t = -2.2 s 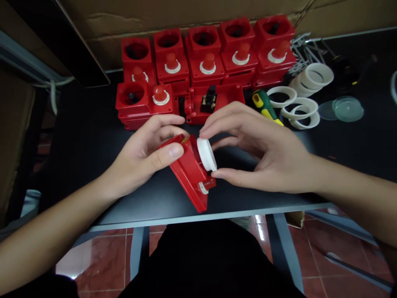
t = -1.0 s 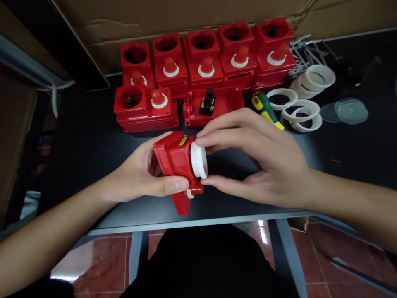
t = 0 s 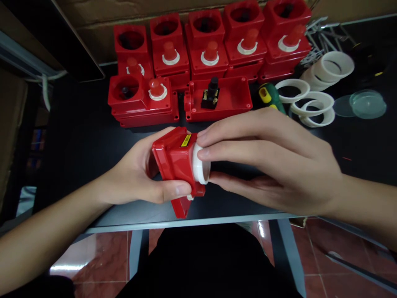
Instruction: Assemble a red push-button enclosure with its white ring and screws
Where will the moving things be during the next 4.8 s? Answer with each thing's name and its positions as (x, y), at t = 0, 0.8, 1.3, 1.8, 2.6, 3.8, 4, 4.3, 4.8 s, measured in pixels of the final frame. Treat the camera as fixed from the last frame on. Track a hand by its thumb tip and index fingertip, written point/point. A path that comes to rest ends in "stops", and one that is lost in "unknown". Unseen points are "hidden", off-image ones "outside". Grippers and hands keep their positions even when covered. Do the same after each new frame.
red enclosure cover with yellow label: (177, 166) (178, 166) (179, 165) (181, 166) (181, 161) (181, 185) (181, 184) (170, 166) (179, 178)
white plastic ring: (201, 163) (203, 161) (202, 159) (205, 161) (205, 165) (206, 173) (205, 172) (196, 159) (201, 170)
left hand: (201, 190)/(194, 161) (198, 193)/(194, 159) (198, 190)/(197, 156) (201, 196)/(196, 160) (204, 200)/(194, 139) (199, 202)/(202, 162) (195, 196)/(197, 172) (196, 206)/(194, 137) (198, 204)/(193, 153)
right hand: (211, 173)/(194, 160) (214, 170)/(194, 163) (212, 169)/(193, 164) (205, 189)/(199, 156) (203, 189)/(197, 159) (201, 217)/(206, 164) (200, 211)/(203, 161) (207, 197)/(195, 132) (207, 198)/(192, 155)

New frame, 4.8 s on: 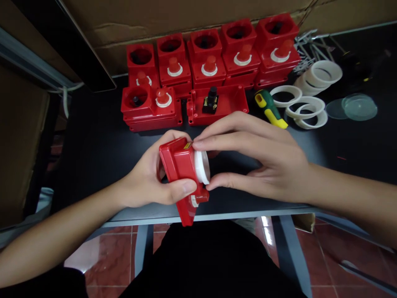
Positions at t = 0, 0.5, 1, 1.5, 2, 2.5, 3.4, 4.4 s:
red enclosure cover with yellow label: (183, 174) (180, 180) (182, 172) (181, 184) (181, 179) (183, 171) (183, 172) (183, 164)
white plastic ring: (202, 166) (201, 179) (203, 170) (201, 187) (201, 174) (203, 163) (204, 166) (206, 169)
left hand: (200, 197)/(195, 152) (201, 214)/(200, 163) (199, 201)/(200, 152) (196, 198)/(196, 166) (195, 198)/(194, 159) (199, 193)/(195, 152) (201, 194)/(197, 154) (209, 205)/(190, 144)
right hand: (208, 191)/(194, 153) (203, 194)/(191, 170) (203, 198)/(200, 155) (224, 194)/(201, 191) (216, 180)/(199, 169) (206, 177)/(196, 151) (211, 172)/(198, 156) (213, 177)/(199, 155)

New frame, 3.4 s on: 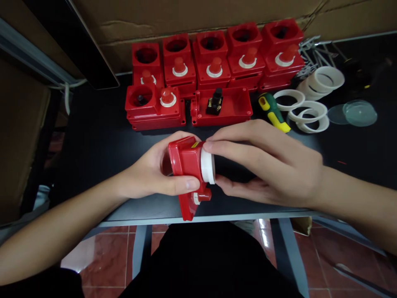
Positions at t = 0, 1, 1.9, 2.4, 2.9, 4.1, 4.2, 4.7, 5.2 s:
red enclosure cover with yellow label: (187, 171) (188, 163) (193, 182) (197, 185) (186, 175) (194, 172) stops
white plastic ring: (208, 166) (211, 169) (213, 173) (215, 180) (204, 157) (212, 165) stops
left hand: (206, 194)/(201, 153) (214, 205)/(196, 143) (211, 196)/(208, 175) (199, 188)/(215, 185) (201, 175)/(202, 143) (208, 196)/(200, 143) (206, 194)/(199, 140) (208, 194)/(201, 142) (205, 193)/(201, 143)
right hand: (216, 172)/(204, 156) (217, 177)/(205, 155) (211, 198)/(206, 167) (209, 210)/(214, 192) (215, 190)/(201, 138) (230, 174)/(231, 163) (223, 185)/(213, 145) (224, 188)/(207, 136) (219, 186)/(203, 145)

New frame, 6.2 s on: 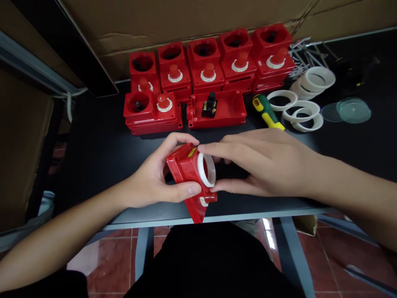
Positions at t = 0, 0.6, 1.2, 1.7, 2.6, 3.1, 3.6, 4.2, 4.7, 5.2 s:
red enclosure cover with yellow label: (190, 177) (189, 177) (190, 177) (188, 177) (187, 169) (201, 162) (190, 152) (178, 149) (172, 146) (150, 149)
white plastic ring: (207, 169) (206, 169) (205, 169) (205, 168) (201, 168) (191, 160) (178, 149) (166, 142) (156, 140) (144, 147)
red enclosure base with switch block: (216, 109) (216, 109) (216, 109) (216, 109) (216, 109) (216, 109) (214, 110) (219, 132) (212, 136) (207, 149)
left hand: (203, 196)/(199, 147) (203, 194)/(198, 146) (203, 193)/(198, 147) (202, 189)/(197, 145) (206, 199)/(197, 148) (201, 178)/(192, 154) (177, 161)/(182, 137) (155, 144)/(174, 129) (193, 177)/(199, 162) (178, 168)/(192, 165)
right hand: (210, 189)/(201, 153) (210, 185)/(197, 154) (211, 188)/(197, 157) (208, 191)/(197, 154) (209, 180)/(196, 153) (208, 168)/(199, 149) (231, 126)/(229, 123) (234, 139)/(227, 143) (218, 160)/(217, 160) (351, 74)/(356, 79)

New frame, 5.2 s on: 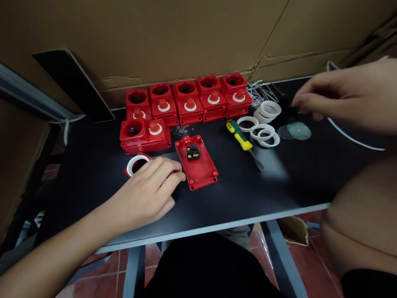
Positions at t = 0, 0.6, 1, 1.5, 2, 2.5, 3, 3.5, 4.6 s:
black insert with round label: hidden hidden (291, 106) (281, 70) (194, 153) (190, 154) stops
left hand: (170, 184)/(182, 180) (179, 186)/(188, 180) (178, 187)/(189, 180) (180, 188)/(189, 180) (180, 191)/(189, 185) (179, 191)/(189, 184) (178, 187)/(185, 185) (178, 187)/(185, 186) (182, 191)/(178, 186)
right hand: (291, 107)/(295, 110) (297, 99)/(299, 99) (294, 108)/(297, 104) (266, 75)/(280, 69) (200, 157)/(194, 153) (201, 161)/(188, 151) (199, 164)/(185, 150) (195, 164)/(187, 150) (252, 97)/(235, 99)

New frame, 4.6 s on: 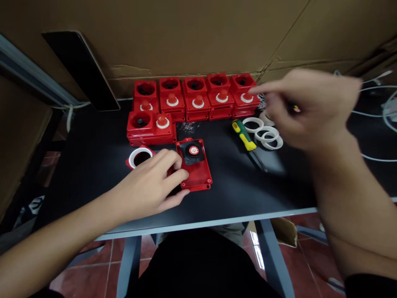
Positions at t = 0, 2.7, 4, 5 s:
clear round disc: hidden (318, 107) (199, 153) (196, 150)
left hand: (185, 184)/(181, 180) (180, 174)/(197, 162) (172, 171)/(201, 168) (172, 172)/(196, 165)
right hand: (264, 97)/(246, 98) (283, 115)/(317, 108) (194, 168)/(194, 155) (195, 161)/(193, 153)

